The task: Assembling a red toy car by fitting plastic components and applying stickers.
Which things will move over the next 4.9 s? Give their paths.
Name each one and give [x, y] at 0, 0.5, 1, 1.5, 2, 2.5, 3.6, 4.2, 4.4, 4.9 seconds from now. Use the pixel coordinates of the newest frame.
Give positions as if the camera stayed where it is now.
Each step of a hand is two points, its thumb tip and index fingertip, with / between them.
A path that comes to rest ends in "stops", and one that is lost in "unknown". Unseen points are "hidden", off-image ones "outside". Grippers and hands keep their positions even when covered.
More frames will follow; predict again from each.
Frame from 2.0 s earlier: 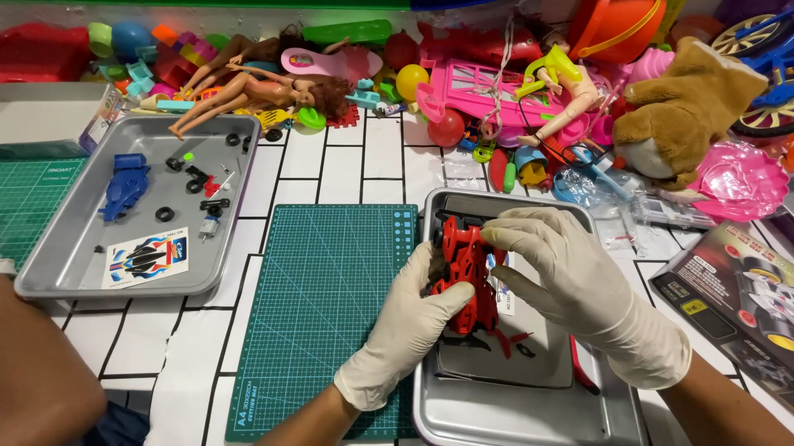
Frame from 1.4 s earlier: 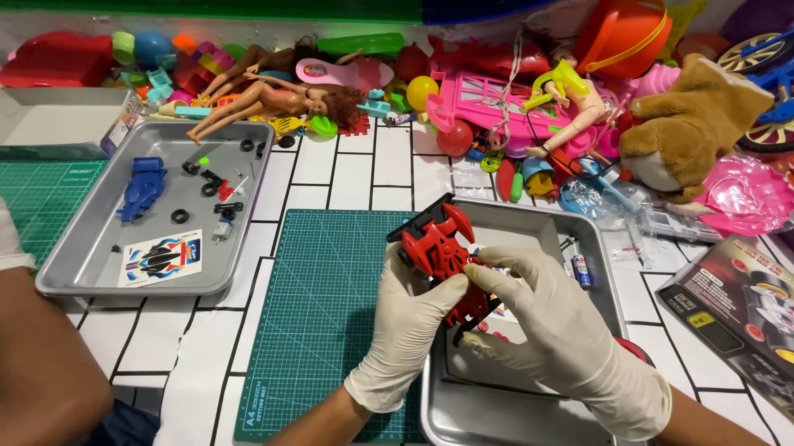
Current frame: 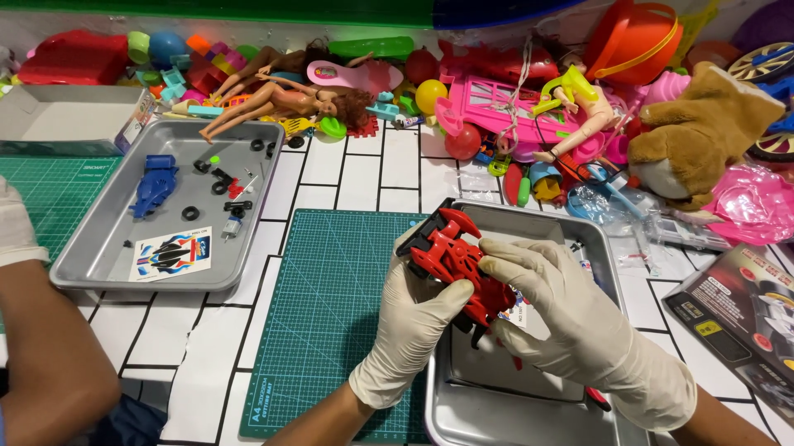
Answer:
red toy car: [459, 269] [456, 268] [459, 273] [459, 273] [456, 271] [453, 267] [431, 244] [419, 242] stops
red plastic wing piece: [517, 354] [517, 354] [517, 354] [517, 354] [517, 354] [517, 354] [517, 354] [517, 354] [515, 348] [517, 308]
left hand: [472, 283]/[443, 229] [477, 287]/[447, 229] [477, 292]/[453, 242] [472, 285]/[453, 236] [458, 266]/[449, 232] [458, 263]/[453, 234] [460, 258]/[432, 233] [449, 255]/[419, 230] [452, 256]/[424, 229] [452, 255]/[426, 228]
right hand: [490, 316]/[484, 263] [479, 334]/[480, 270] [476, 335]/[480, 276] [482, 319]/[476, 275] [491, 346]/[478, 259] [485, 316]/[472, 262] [524, 276]/[524, 259] [509, 339]/[514, 319] [520, 360]/[531, 330] [534, 298]/[538, 292]

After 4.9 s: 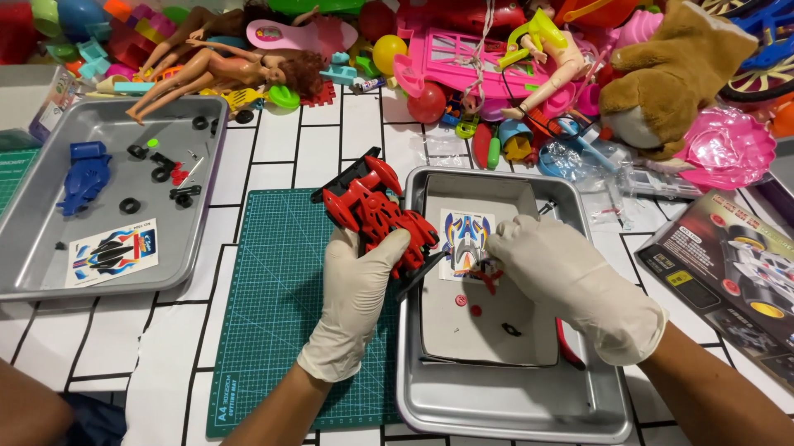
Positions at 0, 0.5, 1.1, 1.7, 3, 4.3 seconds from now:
red toy car: [382, 217] [380, 218] [386, 229] [392, 240] [401, 244] [394, 238]
small black plastic clip: [511, 330] [493, 305] [462, 262] [460, 250] [463, 246] hidden
left hand: [417, 230]/[389, 202] [409, 221]/[385, 196] [405, 234]/[381, 201] [426, 246]/[403, 219] [431, 251]/[412, 218] [422, 242]/[408, 210]
right hand: [509, 264]/[512, 258] [507, 326]/[519, 317] [468, 262]/[471, 260] [463, 253]/[467, 250] [469, 256]/[471, 243] [456, 258]/[465, 239]

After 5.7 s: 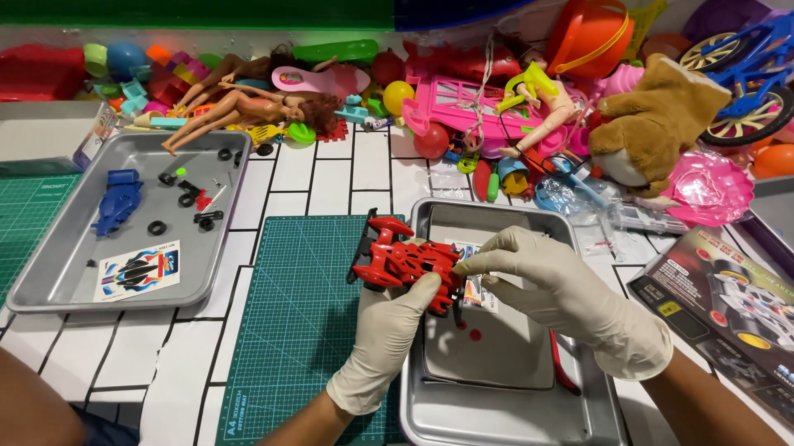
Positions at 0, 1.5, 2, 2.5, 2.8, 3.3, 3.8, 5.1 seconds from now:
red toy car: [407, 263] [409, 264] [401, 255] [400, 253] [400, 253] [400, 253] [394, 250] [374, 237]
red plastic wing piece: hidden hidden hidden hidden hidden [454, 291] [443, 291] [423, 269]
left hand: [434, 273]/[421, 246] [436, 275]/[423, 249] [426, 266]/[414, 234] [428, 262]/[424, 242] [429, 267]/[416, 234] [429, 264]/[425, 245] [430, 262]/[423, 237] [408, 253]/[394, 229]
right hand: [486, 278]/[460, 270] [456, 294]/[452, 262] [462, 290]/[451, 263] [462, 287]/[448, 266] [460, 291]/[448, 270] [459, 300]/[453, 262] [465, 289]/[456, 263] [448, 279]/[437, 273]

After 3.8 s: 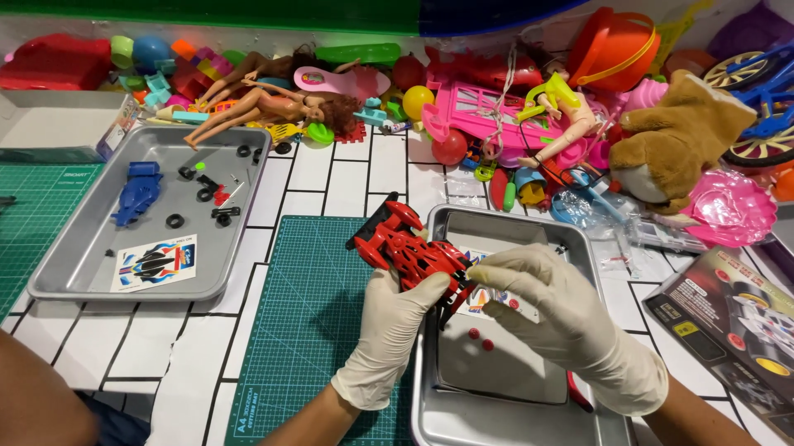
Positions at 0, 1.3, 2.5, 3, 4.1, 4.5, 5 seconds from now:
red toy car: [412, 256] [391, 242] [397, 218] [417, 220] [415, 228] stops
red plastic wing piece: [459, 300] [438, 276] [437, 263] [457, 264] [452, 272] stops
small red roller: hidden hidden hidden hidden [515, 303] [515, 303] [480, 262]
left hand: [447, 270]/[441, 244] [424, 259]/[410, 234] [434, 238]/[399, 203] [455, 241]/[428, 218] stops
right hand: [482, 300]/[476, 273] [461, 287]/[449, 281] [468, 287]/[461, 277] [476, 274]/[471, 266] [480, 273]/[473, 265] [478, 267]/[469, 263] [477, 265]/[470, 249]

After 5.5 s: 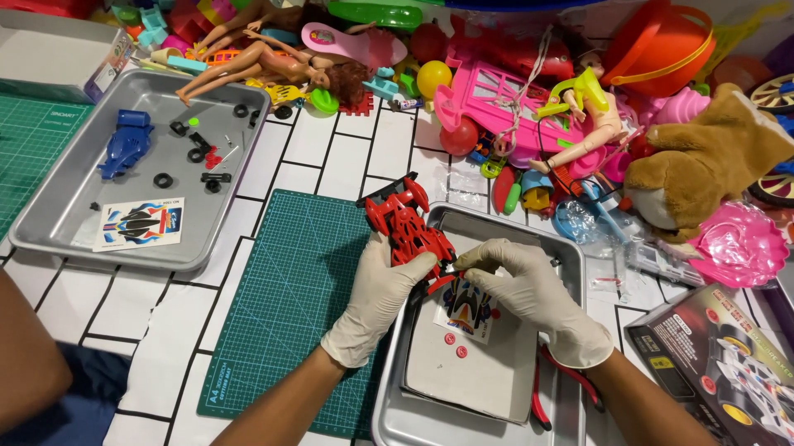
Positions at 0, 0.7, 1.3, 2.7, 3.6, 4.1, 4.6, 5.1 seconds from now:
red toy car: [408, 230] [405, 230] [414, 236] [411, 250] [405, 249] [392, 242] [394, 246] [408, 249]
red plastic wing piece: [440, 282] [438, 282] [445, 287] [467, 287] [460, 283] [449, 261] [453, 269] [464, 278]
small red roller: [463, 273] hidden hidden [493, 260] [487, 253] [467, 231] [469, 238] [480, 245]
left hand: [441, 258]/[421, 221] [437, 254]/[415, 220] [446, 262]/[424, 223] [441, 267]/[421, 233] [430, 271]/[416, 244] [419, 254]/[411, 245] [422, 267]/[413, 267] [438, 261]/[434, 238]
right hand: [463, 274]/[459, 264] [465, 274]/[457, 266] [466, 273]/[458, 266] [485, 267]/[487, 248] [487, 256]/[485, 238] [491, 266]/[485, 254] [491, 302]/[488, 296] [508, 266]/[505, 268]

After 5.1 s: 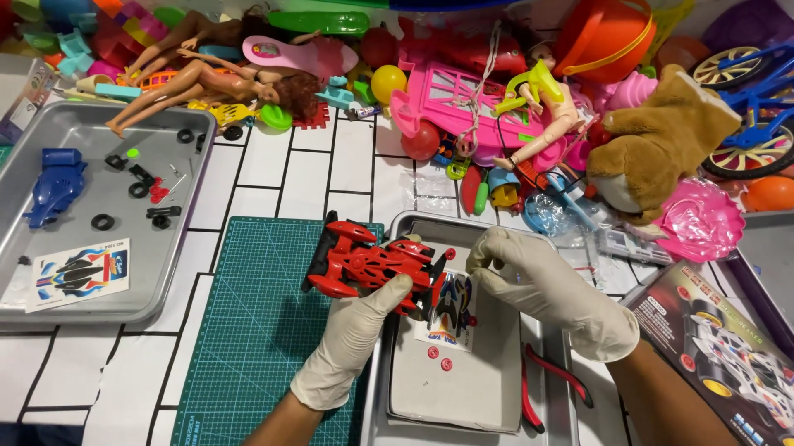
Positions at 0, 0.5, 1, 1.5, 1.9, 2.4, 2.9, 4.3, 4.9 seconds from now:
red toy car: [375, 266] [360, 259] [360, 267] [359, 266] [367, 270] [368, 277] [369, 276] [356, 263] [359, 264]
red plastic wing piece: [437, 290] [422, 274] [422, 281] [420, 280] [428, 292] [428, 293] [428, 291] [413, 273] [415, 274]
small red roller: [449, 253] [433, 241] [428, 247] [425, 246] [433, 254] [431, 253] [431, 253] [410, 239] [414, 241]
left hand: [407, 276]/[402, 250] [390, 265]/[394, 256] [405, 275]/[400, 261] [403, 273]/[400, 263] [413, 283]/[415, 306] [414, 287]/[414, 313] [415, 286]/[416, 308] [406, 267]/[398, 264] [407, 272]/[401, 268]
right hand: [480, 271]/[477, 274] [476, 288]/[463, 281] [470, 291]/[464, 288] [473, 283]/[477, 283] [471, 267]/[466, 268] [459, 251]/[452, 248] [456, 252]/[453, 244] [442, 324]/[437, 317] [440, 331]/[432, 325]

